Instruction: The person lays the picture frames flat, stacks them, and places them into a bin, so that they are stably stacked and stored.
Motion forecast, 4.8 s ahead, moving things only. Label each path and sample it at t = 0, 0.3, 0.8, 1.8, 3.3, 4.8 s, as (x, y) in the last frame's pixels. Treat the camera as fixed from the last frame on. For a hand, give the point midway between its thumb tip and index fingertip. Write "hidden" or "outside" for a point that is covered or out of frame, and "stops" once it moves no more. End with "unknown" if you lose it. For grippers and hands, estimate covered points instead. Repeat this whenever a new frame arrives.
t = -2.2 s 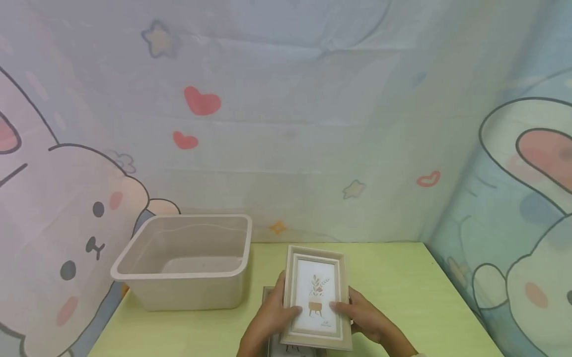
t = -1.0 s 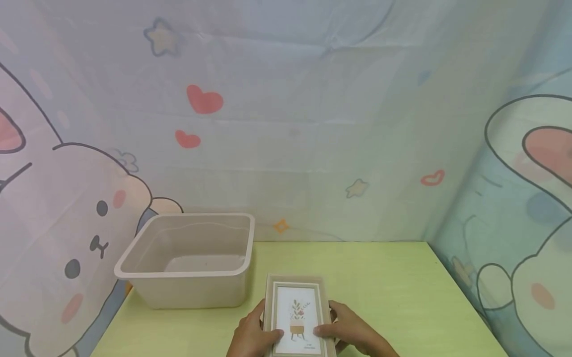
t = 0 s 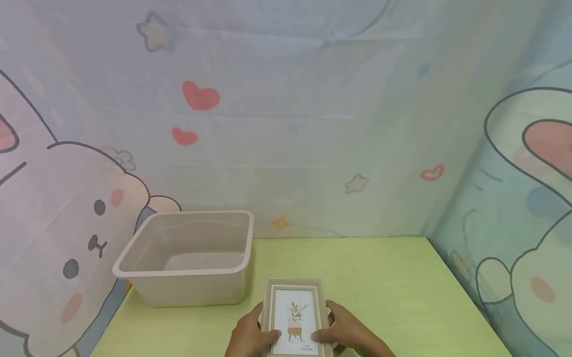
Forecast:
beige plastic bin: (189, 257) (189, 257) (189, 257) (189, 257) (190, 256) (215, 253)
left hand: (270, 307) (270, 308) (270, 308) (270, 303) (167, 255) (168, 254)
right hand: (311, 314) (311, 316) (312, 316) (315, 301) stops

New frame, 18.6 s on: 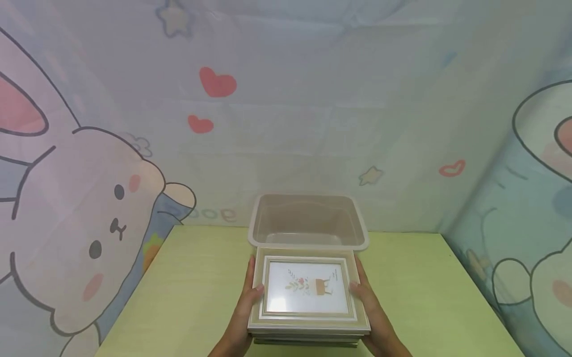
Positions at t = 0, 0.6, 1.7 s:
cream picture frame: (307, 289) (307, 279) (302, 223)
left hand: (258, 262) (259, 251) (259, 205)

